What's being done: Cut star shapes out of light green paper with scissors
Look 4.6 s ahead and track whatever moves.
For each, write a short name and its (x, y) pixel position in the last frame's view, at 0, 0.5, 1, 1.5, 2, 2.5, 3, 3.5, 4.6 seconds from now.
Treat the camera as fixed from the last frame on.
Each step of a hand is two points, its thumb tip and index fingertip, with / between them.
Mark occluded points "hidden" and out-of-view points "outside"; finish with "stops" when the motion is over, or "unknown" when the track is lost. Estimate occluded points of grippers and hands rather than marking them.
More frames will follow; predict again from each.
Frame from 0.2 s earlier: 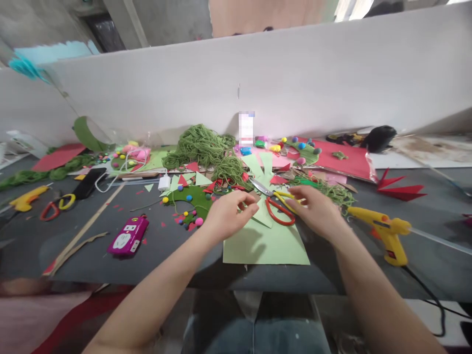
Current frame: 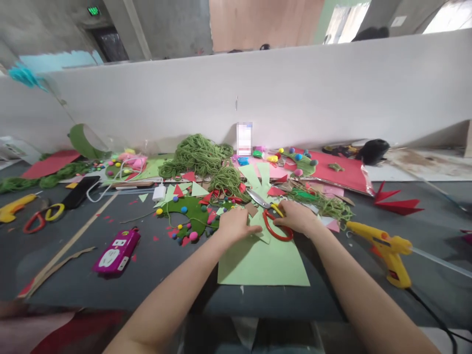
scissors with red and yellow handles: (269, 207) (275, 202) (271, 195) (267, 200) (263, 206) (269, 207) (274, 228) (265, 246) (280, 208)
small light green paper with a drawn star: (260, 225) (247, 213) (248, 219) (243, 215) (245, 222) (221, 198) (220, 198) (225, 198) (220, 198)
left hand: (261, 228)/(248, 224) (241, 210)/(236, 210) (245, 214)/(242, 209) (248, 217)/(248, 221) (250, 225)/(247, 226) (229, 203)/(223, 203) (226, 205)/(220, 208) (225, 205)/(216, 207) (221, 201)/(216, 211)
right hand: (276, 221)/(280, 214) (275, 208)/(279, 207) (263, 207)/(270, 209) (254, 213)/(264, 210) (250, 216)/(261, 212) (264, 212)/(266, 221) (279, 231)/(261, 242) (262, 244)/(254, 262) (267, 212)/(281, 224)

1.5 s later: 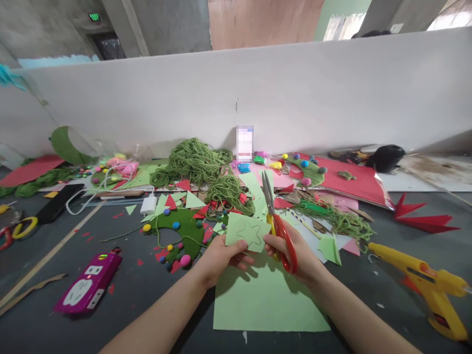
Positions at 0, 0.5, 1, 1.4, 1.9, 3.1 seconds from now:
scissors with red and yellow handles: (274, 217) (269, 224) (276, 227) (286, 256) (274, 279) (288, 225)
small light green paper with a drawn star: (246, 233) (247, 242) (219, 213) (218, 214) (224, 215) (218, 213)
left hand: (253, 241)/(251, 243) (255, 252)/(251, 250) (229, 222)/(222, 221) (226, 227)/(218, 228) (224, 227)/(213, 228) (219, 220)/(214, 232)
right hand: (259, 236)/(271, 230) (255, 241)/(268, 232) (274, 239)/(274, 245) (297, 269)/(269, 275) (273, 286)/(261, 301) (275, 232)/(291, 247)

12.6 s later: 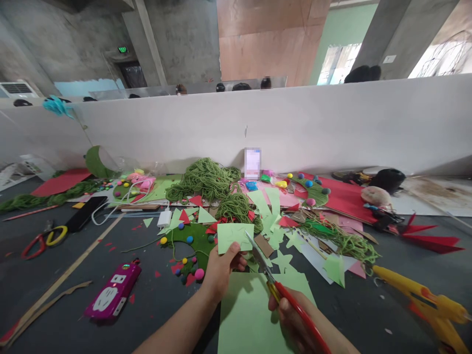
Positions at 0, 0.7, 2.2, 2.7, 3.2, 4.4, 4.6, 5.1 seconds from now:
scissors with red and yellow handles: (271, 280) (270, 288) (270, 292) (268, 282) stops
left hand: (244, 242)/(242, 247) (250, 245)/(244, 262) (246, 243)/(242, 260) (244, 241)/(239, 258) (249, 244)/(242, 260) stops
right hand: (281, 290)/(272, 309) (282, 298)/(264, 318) (283, 310)/(267, 325) (279, 295)/(265, 314) (279, 292)/(261, 309) (281, 296)/(262, 314) (279, 298)/(262, 314) (280, 299)/(270, 319)

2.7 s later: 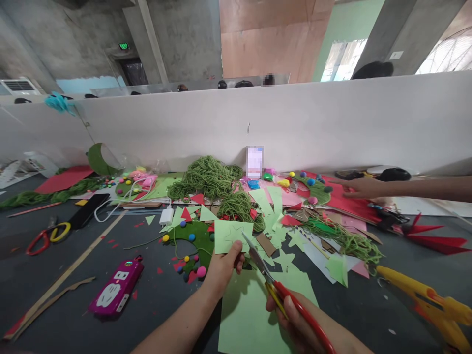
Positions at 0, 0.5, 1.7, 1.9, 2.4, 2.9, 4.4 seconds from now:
right hand: (283, 294)/(267, 313) (282, 291)/(264, 307) (285, 296)/(265, 312) (283, 297)/(265, 312) (284, 299)/(272, 318) (281, 298)/(263, 310) (286, 300)/(277, 321)

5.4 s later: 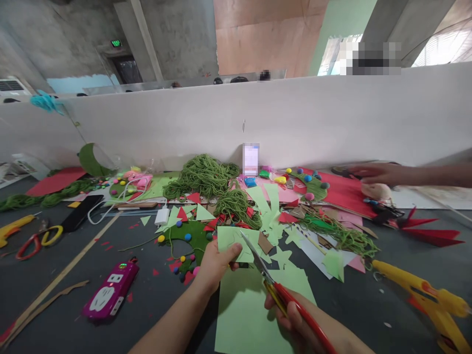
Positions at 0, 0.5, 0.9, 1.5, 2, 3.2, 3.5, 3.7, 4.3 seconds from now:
scissors with red and yellow handles: (269, 279) (270, 280) (269, 279) (271, 278) (269, 279) (270, 281) (271, 277) (276, 277) (281, 274)
small light green paper with a drawn star: (238, 244) (239, 244) (238, 244) (242, 249) (237, 246) (238, 251) (239, 248) (243, 248) (254, 255)
left hand: (245, 243)/(239, 246) (247, 244)/(240, 247) (244, 240)/(238, 245) (235, 234)/(230, 235) (247, 245)/(244, 244) (248, 250)/(244, 250) (248, 245)/(245, 248) (250, 248)/(249, 253) (250, 246)/(241, 246)
right hand: (284, 298)/(268, 314) (282, 297)/(273, 316) (282, 294)/(265, 308) (285, 292)/(266, 308) (284, 294)/(264, 308) (285, 297)/(266, 313) (285, 291)/(265, 307) (292, 289)/(268, 304) (299, 289)/(279, 304)

